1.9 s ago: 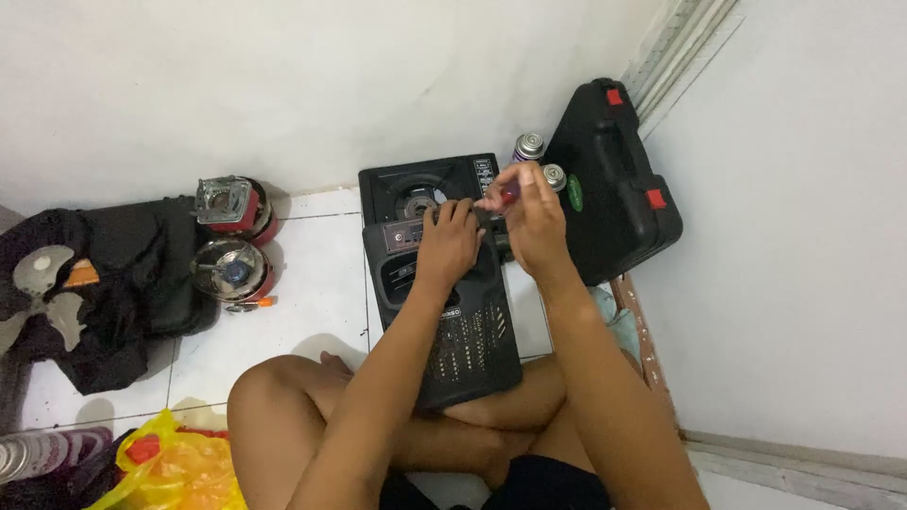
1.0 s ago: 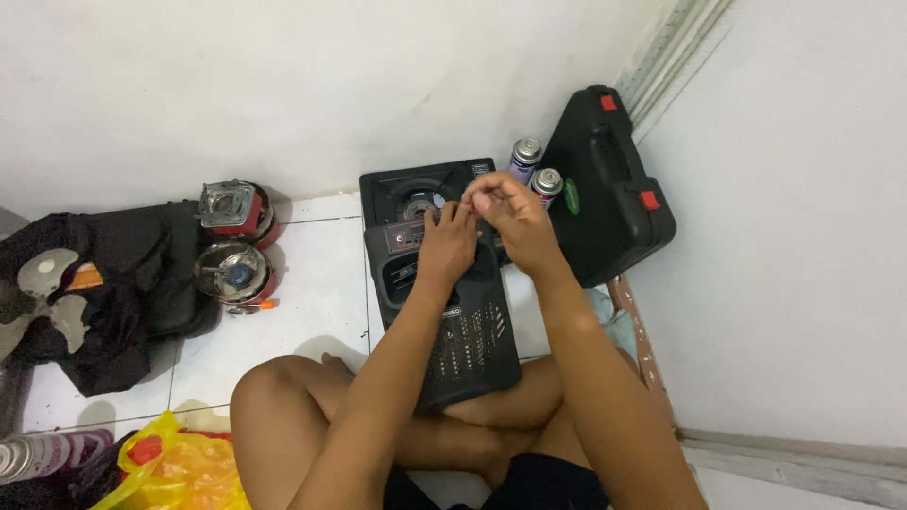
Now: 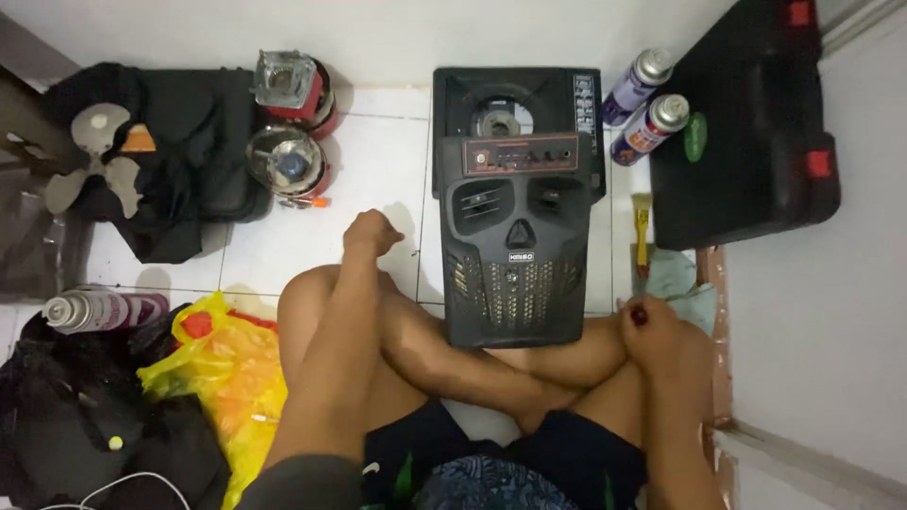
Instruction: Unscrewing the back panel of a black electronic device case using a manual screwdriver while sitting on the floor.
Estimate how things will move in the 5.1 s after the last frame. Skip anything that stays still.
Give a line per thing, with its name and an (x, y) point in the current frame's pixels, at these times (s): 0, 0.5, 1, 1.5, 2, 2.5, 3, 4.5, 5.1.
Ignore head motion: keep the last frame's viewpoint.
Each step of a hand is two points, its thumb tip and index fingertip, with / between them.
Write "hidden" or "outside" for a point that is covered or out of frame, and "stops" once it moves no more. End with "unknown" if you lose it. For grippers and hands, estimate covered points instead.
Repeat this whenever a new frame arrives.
black portable speaker: (514, 241) (514, 241) (514, 241) (514, 241) (514, 241) (514, 241) (514, 241) (564, 307) (596, 356)
left hand: (398, 236)/(389, 235) (405, 256)/(395, 250) (403, 255)/(393, 247) (407, 262)/(413, 250) (400, 256)/(404, 253) (347, 243)/(350, 244) (372, 230)/(367, 238) (424, 325)/(451, 258) (491, 417)/(503, 313)
right hand: (624, 303)/(629, 309) (617, 298)/(626, 308) (618, 307)/(628, 312) (616, 307)/(624, 313) (616, 311)/(620, 313) (618, 311)/(623, 313) (617, 309)/(620, 313) (685, 332)/(651, 354) (728, 408)/(732, 335)

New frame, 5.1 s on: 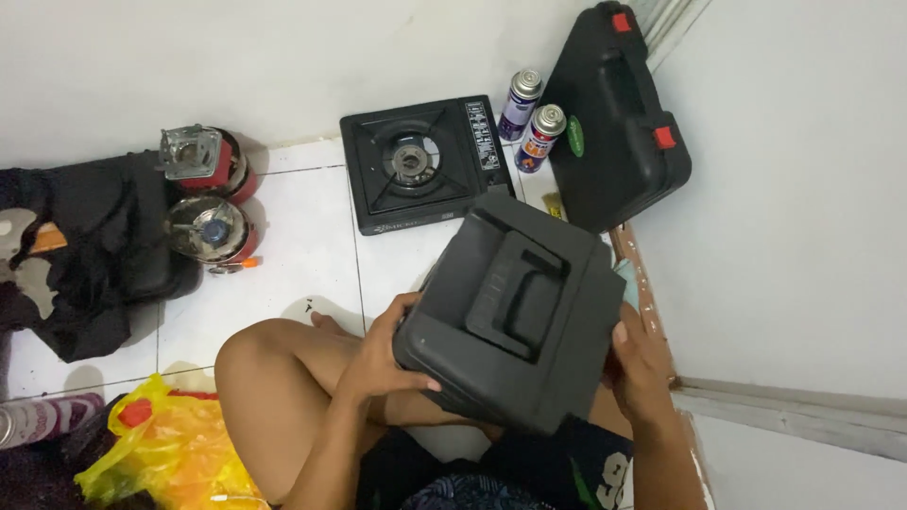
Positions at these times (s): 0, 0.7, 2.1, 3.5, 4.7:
black portable speaker: (510, 312) (480, 276) (451, 255) (447, 249) (466, 243)
red-handled screwdriver: hidden (661, 372) (588, 332) (557, 325) (532, 339)
left hand: (438, 392)/(431, 298) (499, 342)/(500, 262) (489, 303)/(491, 247) (425, 273)/(430, 259) (436, 267)/(438, 255)
right hand: (617, 323)/(619, 267) (697, 321)/(654, 310) (574, 320)/(564, 317) (542, 329)/(546, 319) (520, 337)/(527, 327)

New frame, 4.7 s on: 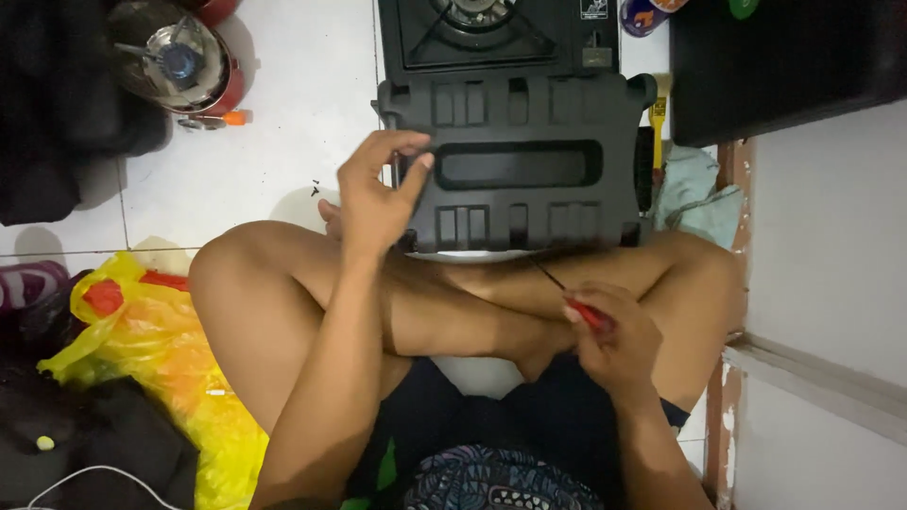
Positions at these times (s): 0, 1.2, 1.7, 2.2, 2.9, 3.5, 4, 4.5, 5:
black portable speaker: (513, 164) (493, 152) (492, 152) (489, 160) (485, 170) stops
red-handled screwdriver: (580, 307) (646, 273) (638, 259) (630, 248) (615, 233) (625, 234) (627, 242) (633, 235) (621, 243)
left hand: (466, 197)/(471, 182) (515, 220)/(507, 178) (521, 223)/(510, 181) (511, 256)/(515, 179) (476, 247)/(504, 187) (495, 251)/(503, 189) stops
right hand: (563, 302)/(575, 290) (644, 271)/(656, 269) (620, 253)/(636, 251) (640, 248)/(664, 268) (635, 239)/(643, 258) (616, 222)/(619, 244) (671, 219)/(633, 259) (692, 196)/(654, 233) (684, 226)/(630, 256)

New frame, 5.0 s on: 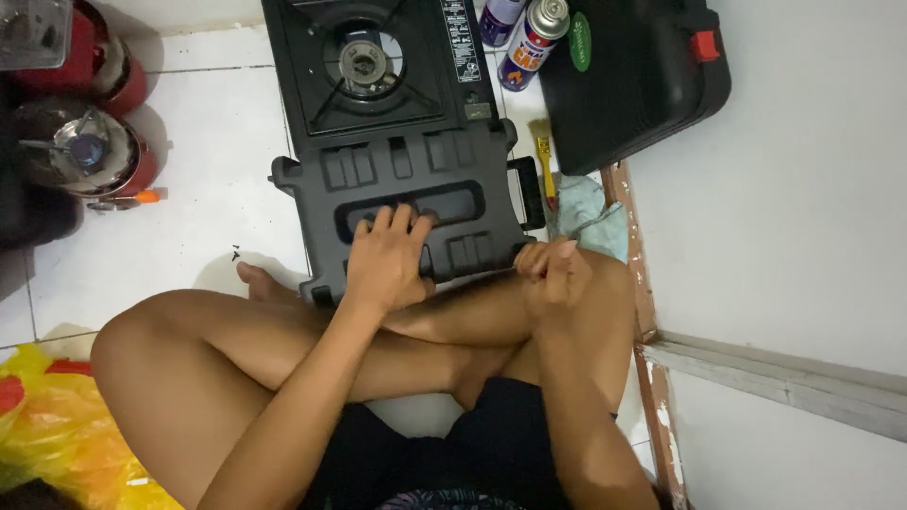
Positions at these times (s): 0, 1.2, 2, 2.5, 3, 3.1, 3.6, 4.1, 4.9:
red-handled screwdriver: (530, 262) (529, 253) (529, 249) (539, 249) (530, 259) (526, 255) (531, 244) (539, 252) (530, 248)
right hand: (576, 241)/(539, 273) (532, 252)/(533, 242) (513, 250)/(537, 244) (528, 252)/(538, 238) (546, 253)/(532, 251) (540, 247)/(525, 242) (526, 239)/(531, 227) (527, 250)/(537, 242) (520, 246)/(523, 240)

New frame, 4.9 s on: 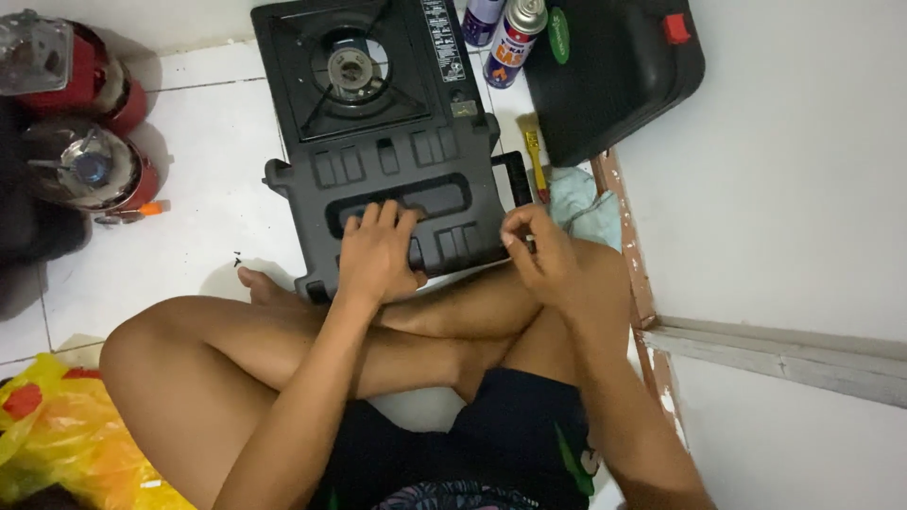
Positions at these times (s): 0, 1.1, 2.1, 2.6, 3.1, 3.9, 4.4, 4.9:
right hand: (508, 237)/(510, 231) (514, 246)/(527, 239) (507, 238)/(491, 210) (516, 246)/(509, 250) (507, 228)/(531, 224) (528, 237)/(519, 224) (505, 229)/(518, 210) (525, 248)/(520, 229)

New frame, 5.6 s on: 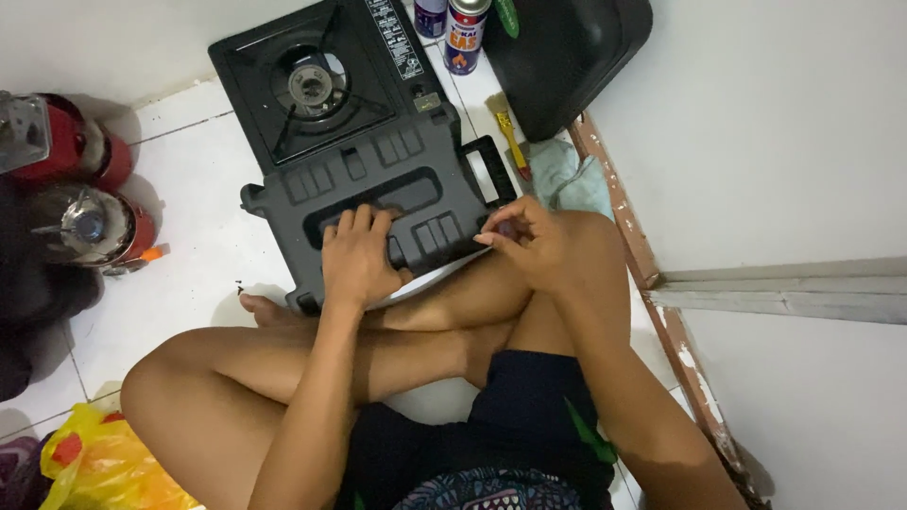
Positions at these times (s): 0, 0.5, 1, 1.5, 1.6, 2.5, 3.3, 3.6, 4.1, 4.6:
red-handled screwdriver: (503, 229) (497, 223) (498, 229) (499, 227) (504, 226) (502, 225) (503, 228) (504, 225) (509, 226) (580, 240)
right hand: (480, 239)/(496, 222) (498, 234)/(491, 215) (480, 246)/(492, 224) (501, 227)/(499, 203) (489, 232)/(506, 211) (489, 233)/(494, 216) (503, 228)/(499, 203) (497, 233)/(495, 215) (510, 227)/(499, 211) (637, 230)/(625, 205)

